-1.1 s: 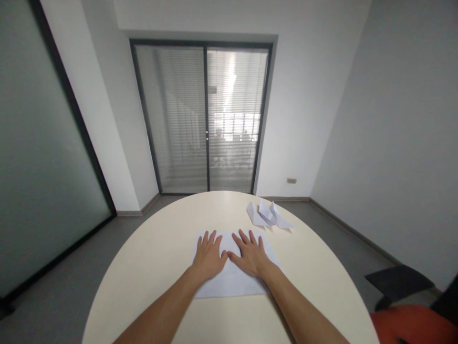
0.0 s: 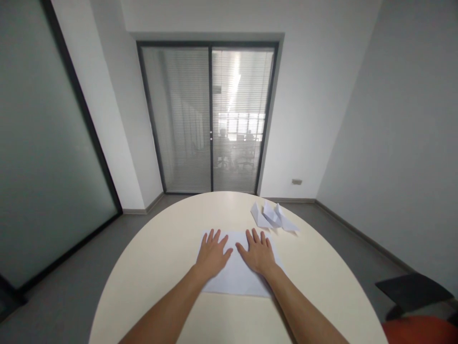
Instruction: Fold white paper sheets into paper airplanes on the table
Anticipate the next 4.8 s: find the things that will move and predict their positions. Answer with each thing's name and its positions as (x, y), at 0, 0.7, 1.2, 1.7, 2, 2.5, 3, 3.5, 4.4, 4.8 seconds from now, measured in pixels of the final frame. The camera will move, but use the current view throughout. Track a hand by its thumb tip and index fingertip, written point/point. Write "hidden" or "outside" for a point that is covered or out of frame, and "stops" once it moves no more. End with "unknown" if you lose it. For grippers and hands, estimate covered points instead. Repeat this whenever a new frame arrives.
left hand: (231, 250)/(228, 237) (233, 255)/(231, 239) (232, 254)/(230, 239) (232, 255)/(230, 239) (232, 255)/(230, 238) (224, 251)/(225, 236) (221, 247)/(222, 235) (223, 246)/(223, 233) (223, 250)/(222, 236) (223, 250)/(222, 236)

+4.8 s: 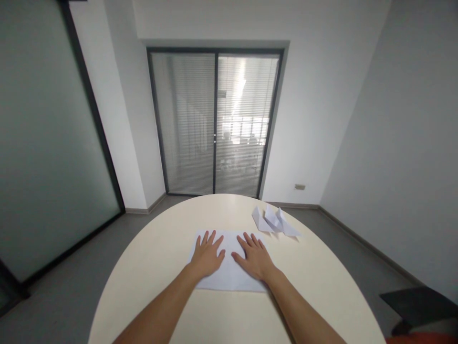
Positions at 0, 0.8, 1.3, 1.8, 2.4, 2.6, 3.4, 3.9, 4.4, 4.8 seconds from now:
white paper sheet: (231, 259) (230, 258) (227, 257) (221, 277) (224, 264) (221, 256) (230, 249) (232, 250) (232, 221) (230, 239)
left hand: (223, 251)/(222, 237) (225, 251)/(225, 238) (220, 249)/(223, 238) (224, 251)/(225, 241) (226, 255)/(227, 242) (221, 249)/(220, 237) (218, 247)/(220, 239) (215, 244)/(219, 242) (209, 229)/(218, 225) (215, 242)/(218, 245)
right hand: (233, 253)/(238, 237) (239, 246)/(244, 235) (225, 261)/(229, 241) (226, 270)/(223, 247) (235, 250)/(234, 238) (228, 259)/(228, 242) (239, 245)/(239, 241) (253, 245)/(247, 245) (258, 231)/(252, 228) (256, 244)/(250, 242)

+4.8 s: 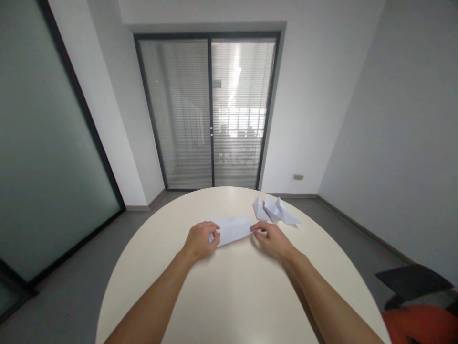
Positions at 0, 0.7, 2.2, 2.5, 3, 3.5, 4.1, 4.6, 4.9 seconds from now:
white paper sheet: (232, 229) (233, 246) stops
left hand: (217, 233)/(220, 236) (233, 248)/(233, 233) (229, 242)/(231, 231) (229, 242)/(231, 230) (229, 242)/(230, 230) (229, 242)/(230, 231) (234, 245)/(232, 231) (233, 244)/(232, 230) (230, 241)/(230, 230)
right hand: (257, 233)/(251, 231) (234, 247)/(232, 232) (237, 241)/(236, 228) (237, 242)/(237, 228) (237, 241)/(237, 228) (240, 238)/(237, 230) (237, 241)/(240, 227) (234, 243)/(234, 229) (244, 238)/(246, 226)

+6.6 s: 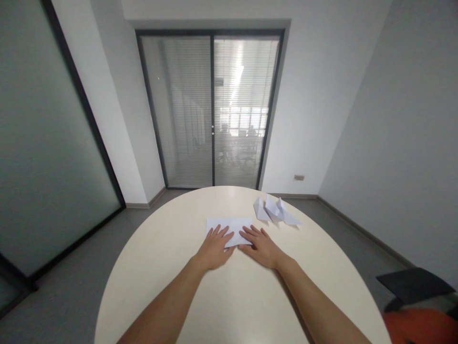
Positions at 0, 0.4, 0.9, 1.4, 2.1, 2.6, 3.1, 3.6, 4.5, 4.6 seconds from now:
white paper sheet: (231, 232) (231, 233) (231, 229) (237, 222) (236, 216) (238, 233) (234, 238) (229, 240) stops
left hand: (235, 247)/(235, 234) (235, 248)/(234, 233) (229, 241)/(235, 235) (220, 228)/(226, 225) (218, 219)/(216, 216) (218, 224)/(219, 225) (230, 236)/(231, 241) (229, 245)/(233, 233) (229, 241)/(228, 228) unknown
right hand: (241, 247)/(240, 232) (241, 249)/(240, 231) (254, 238)/(245, 232) (260, 230)/(255, 218) (260, 218)/(270, 205) (252, 225)/(254, 216) (250, 230)/(248, 219) (242, 243)/(236, 238) (238, 247)/(238, 228) (237, 249)/(232, 230)

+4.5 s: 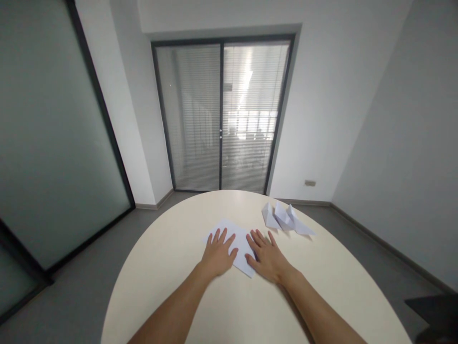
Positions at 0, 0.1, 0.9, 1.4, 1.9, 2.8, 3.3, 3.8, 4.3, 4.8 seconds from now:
right hand: (246, 256)/(245, 235) (245, 258)/(239, 238) (241, 258)/(241, 238) (242, 254)/(245, 236) (242, 254)/(244, 236) (251, 250)/(243, 241) (252, 268)/(245, 248) (255, 244)/(256, 248) (245, 256)/(238, 244) (252, 247)/(254, 234)

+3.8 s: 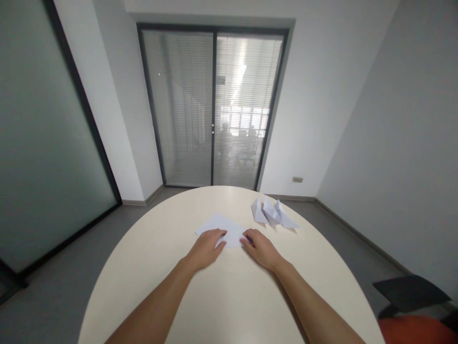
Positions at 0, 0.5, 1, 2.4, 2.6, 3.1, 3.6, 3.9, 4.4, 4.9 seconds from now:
left hand: (224, 242)/(228, 231) (226, 246)/(229, 240) (230, 249)/(233, 240) (228, 243)/(227, 234) (226, 242)/(227, 234) (222, 235)/(225, 228) (218, 233)/(219, 223) (219, 234)/(225, 222) (226, 246)/(232, 238) (227, 249)/(230, 234)
right hand: (243, 238)/(243, 242) (232, 250)/(226, 238) (239, 241)/(242, 228) (241, 243)/(231, 241) (241, 245)/(232, 239) (241, 239)/(236, 242) (244, 237)/(241, 238) (243, 238)/(240, 239) (242, 240)/(238, 240) (237, 250)/(231, 239)

